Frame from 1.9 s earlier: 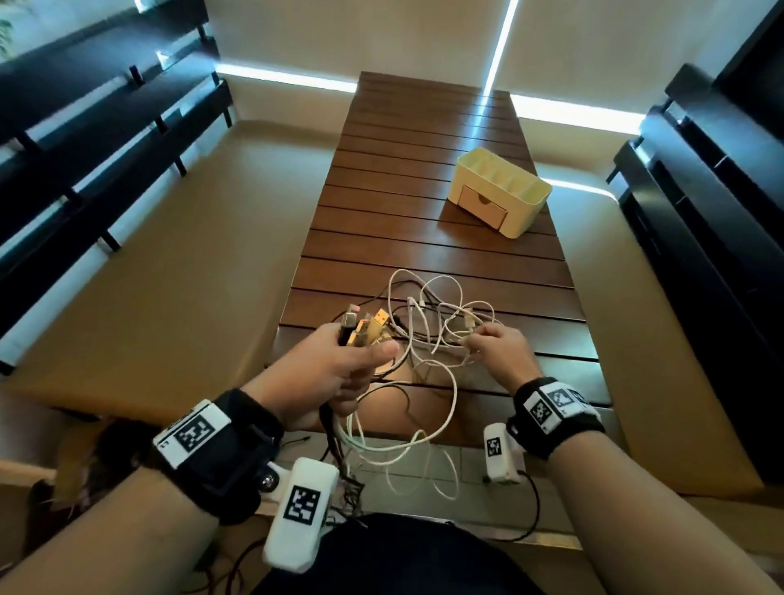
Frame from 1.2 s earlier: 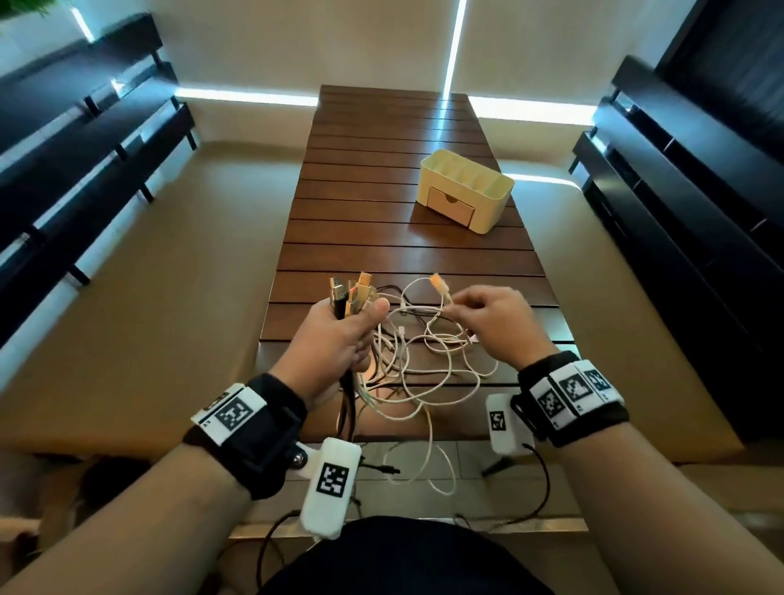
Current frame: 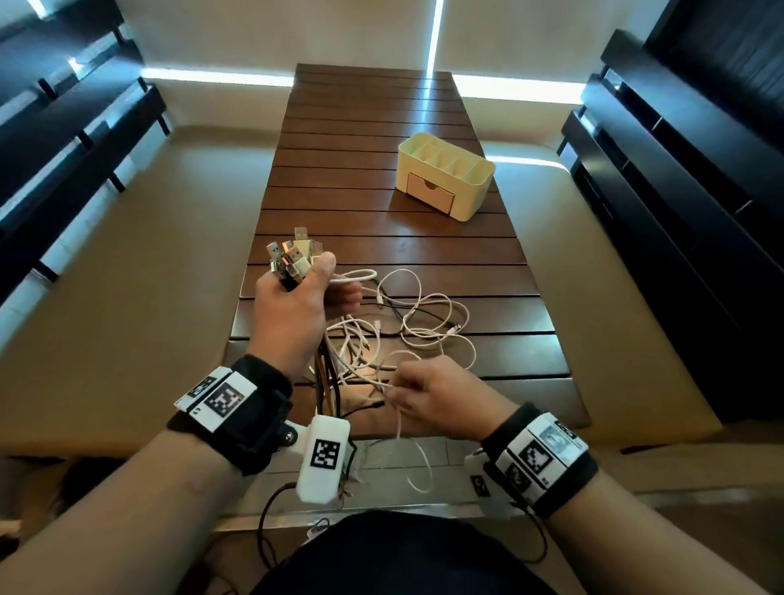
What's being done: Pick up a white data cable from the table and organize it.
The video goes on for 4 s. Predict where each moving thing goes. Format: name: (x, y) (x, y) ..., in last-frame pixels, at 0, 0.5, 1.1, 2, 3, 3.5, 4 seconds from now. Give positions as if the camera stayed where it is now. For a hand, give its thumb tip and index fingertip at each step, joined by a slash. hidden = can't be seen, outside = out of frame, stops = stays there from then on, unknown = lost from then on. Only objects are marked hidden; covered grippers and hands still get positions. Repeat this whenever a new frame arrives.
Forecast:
bundle of data cables: (295, 275) (293, 270) (294, 272) (231, 266) (260, 275) (336, 288) (328, 281)
white data cable: (365, 343) (354, 352) (347, 396) (315, 363) (354, 281) (369, 343) (365, 330)
left hand: (328, 255)/(337, 267) (322, 254)/(338, 274) (329, 263)/(333, 267) (281, 252)/(270, 276) (305, 279)/(286, 301) (368, 303)/(344, 320) (364, 285)/(360, 285)
right hand: (387, 392)/(396, 400) (386, 392)/(396, 402) (353, 445)/(367, 472) (336, 350)/(348, 354) (393, 291)/(395, 309) (359, 300)/(373, 306) (370, 277)/(366, 276)

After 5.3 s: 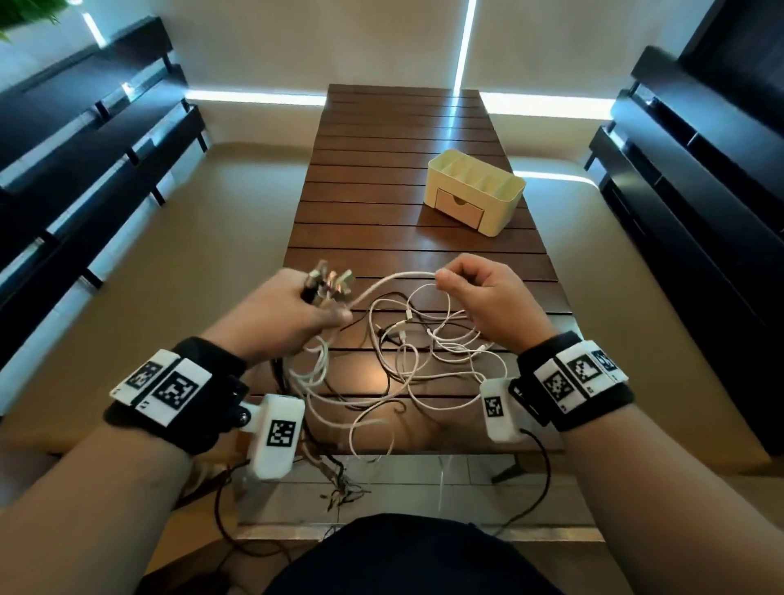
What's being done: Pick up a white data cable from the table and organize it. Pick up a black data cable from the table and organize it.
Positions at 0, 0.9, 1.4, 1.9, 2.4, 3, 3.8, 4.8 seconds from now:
bundle of data cables: (322, 294) (284, 240) (300, 279) (291, 232) (312, 267) (316, 303) (337, 338) (290, 344)
white data cable: (394, 278) (383, 258) (359, 301) (373, 274) (341, 343) (362, 437) (354, 466) (343, 456)
black data cable: (410, 321) (410, 321) (410, 321) (410, 321) (410, 321) (410, 321) (410, 321) (382, 368)
left hand: (353, 311)/(337, 323) (334, 244)/(318, 265) (335, 290)/(322, 297) (347, 232)/(328, 258) (353, 288)/(313, 309) (357, 322)/(319, 340) (379, 357)/(351, 374) (331, 351)/(307, 377)
right hand: (436, 275)/(439, 293) (428, 273)/(431, 288) (394, 288)/(399, 299) (396, 298)/(406, 330) (371, 276)/(368, 245) (413, 395)/(420, 406) (345, 428)/(342, 362) (396, 364)/(393, 357)

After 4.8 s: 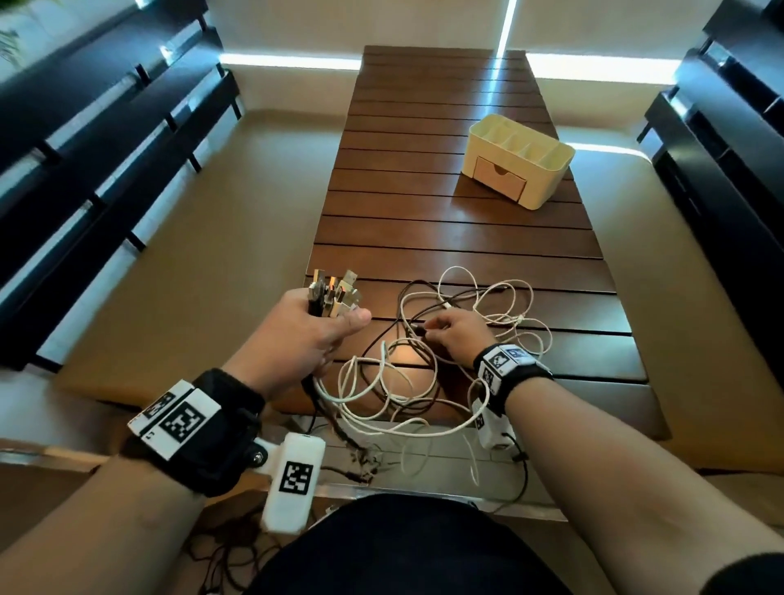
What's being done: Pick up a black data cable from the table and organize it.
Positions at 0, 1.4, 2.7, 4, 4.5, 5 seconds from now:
bundle of data cables: (330, 304) (401, 243) (356, 218) (359, 210) (358, 218) (308, 181)
black data cable: (414, 337) (466, 267) (403, 264) (421, 205) (412, 237) (426, 185)
left hand: (369, 314)/(346, 338) (435, 234)/(433, 251) (386, 197)/(392, 226) (403, 225)/(385, 236) (391, 223)/(382, 229) (352, 186)/(339, 197)
right hand: (427, 335)/(425, 328) (438, 244)/(442, 232) (389, 303)/(401, 297) (439, 235)/(441, 248) (434, 249)/(443, 255) (463, 217)/(471, 237)

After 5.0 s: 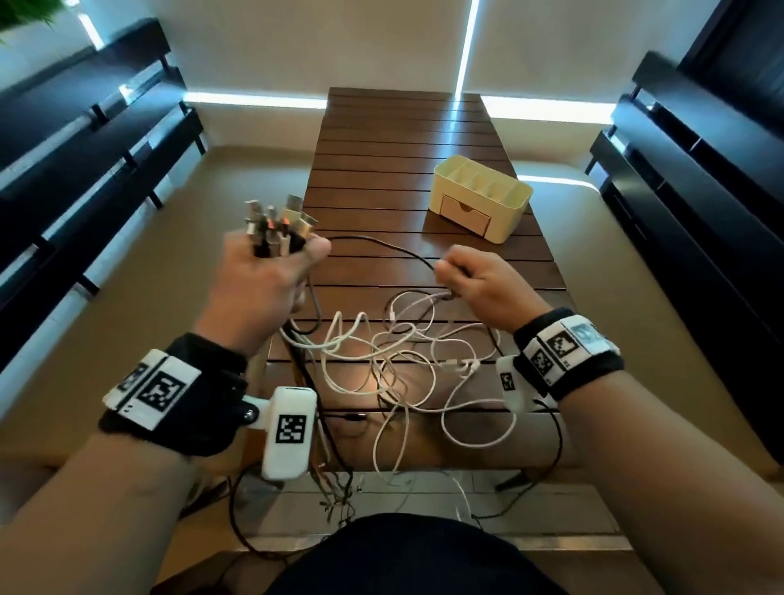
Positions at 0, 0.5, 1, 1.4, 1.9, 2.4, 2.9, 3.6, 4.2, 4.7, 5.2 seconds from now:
bundle of data cables: (277, 240) (297, 256) (344, 255) (250, 232) (326, 221) (368, 253) (321, 241) (322, 245) (306, 264) (313, 303) (300, 296)
black data cable: (398, 248) (393, 285) (436, 341) (413, 244) (416, 282) (436, 335) (372, 252) (425, 240) (406, 238) (411, 387) (420, 367)
left hand: (323, 242)/(310, 255) (338, 266)/(328, 270) (378, 265)/(354, 285) (298, 233)/(295, 250) (362, 216)/(353, 191) (394, 267)/(372, 283) (354, 252)/(335, 273) (359, 257)/(338, 272) (341, 284)/(312, 298) (344, 324)/(332, 334) (332, 317)/(316, 327)
right hand: (434, 265)/(443, 284) (389, 274)/(384, 283) (380, 256)/(377, 255) (471, 247)/(465, 251) (453, 278)/(447, 283) (421, 271)/(427, 268) (477, 274)/(489, 279) (442, 247)/(443, 250) (457, 252)/(452, 254) (429, 434)/(444, 447) (439, 408)/(463, 422)

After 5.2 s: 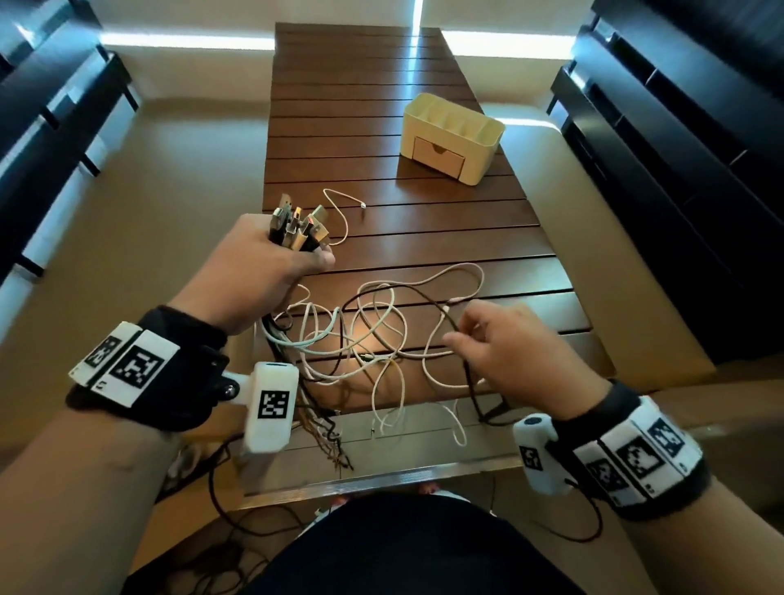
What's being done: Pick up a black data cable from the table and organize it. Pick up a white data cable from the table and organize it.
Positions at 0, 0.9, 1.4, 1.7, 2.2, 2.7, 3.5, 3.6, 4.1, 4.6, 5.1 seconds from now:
bundle of data cables: (296, 236) (301, 254) (217, 282) (199, 296) (215, 283) (288, 236) (367, 236) (361, 228) (372, 221) (289, 194) (369, 234)
black data cable: (423, 297) (398, 416) (356, 444) (328, 441) (328, 411) (352, 415) (420, 317) (417, 318) (427, 367) (428, 375) (410, 377)
thin white data cable: (341, 221) (341, 221) (341, 221) (341, 221) (301, 248) (349, 234) (461, 226) (433, 241) (411, 266) (400, 274) (420, 266)
left hand: (331, 256)/(317, 267) (336, 275)/(331, 280) (259, 291)/(257, 288) (244, 305)/(238, 315) (256, 288)/(248, 302) (323, 222)/(317, 235) (407, 230)/(402, 250) (399, 217)/(397, 234) (413, 227)/(410, 241) (341, 183)/(338, 198) (408, 252)/(401, 266)
right hand: (442, 335)/(466, 345) (370, 363)/(370, 299) (335, 315)/(327, 321) (350, 249)/(348, 253) (330, 230)/(330, 231) (348, 293)/(355, 300) (450, 224)/(448, 224) (431, 254)/(429, 260) (410, 280)/(409, 285) (434, 262)/(437, 271) (398, 241)/(402, 244)

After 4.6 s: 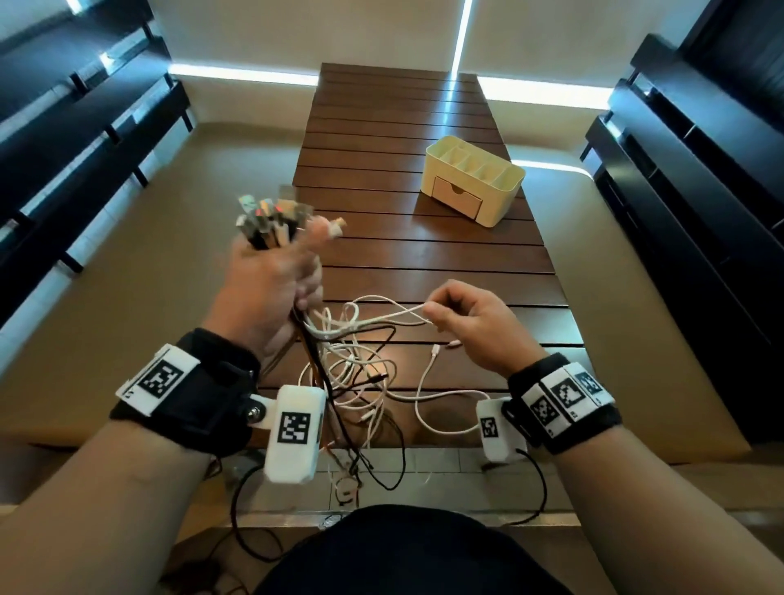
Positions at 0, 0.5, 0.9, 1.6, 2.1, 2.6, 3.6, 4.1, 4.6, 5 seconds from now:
bundle of data cables: (274, 233) (349, 278) (246, 249) (353, 275) (297, 239) (321, 268) (311, 286) (322, 285) (322, 263) (347, 230)
black data cable: (392, 429) (372, 429) (369, 435) (362, 397) (363, 412) (361, 395) (373, 465) (377, 445) (374, 411) (399, 394)
thin white data cable: (380, 319) (394, 316) (372, 260) (397, 323) (384, 241) (401, 308) (363, 401) (360, 396) (362, 380) hidden
off-white data cable: (429, 386) (429, 386) (429, 386) (429, 386) (429, 386) (429, 386) (429, 386) (424, 330) (402, 328) (409, 306)
left hand: (326, 227)/(323, 240) (388, 299)/(376, 313) (303, 262)/(285, 270) (391, 290)/(377, 307) (336, 254)/(332, 271) (349, 296)/(326, 305) (348, 298)/(329, 306) (355, 297)/(339, 307) (356, 265)/(343, 279) (389, 224)/(388, 238)
right hand: (425, 307)/(426, 316) (382, 285)/(386, 289) (441, 264)/(448, 285) (389, 272)/(390, 283) (438, 272)/(433, 285) (399, 347)/(401, 353) (386, 425)/(383, 419) (414, 367)/(437, 371) (400, 296)/(407, 302) (393, 252)/(395, 250)

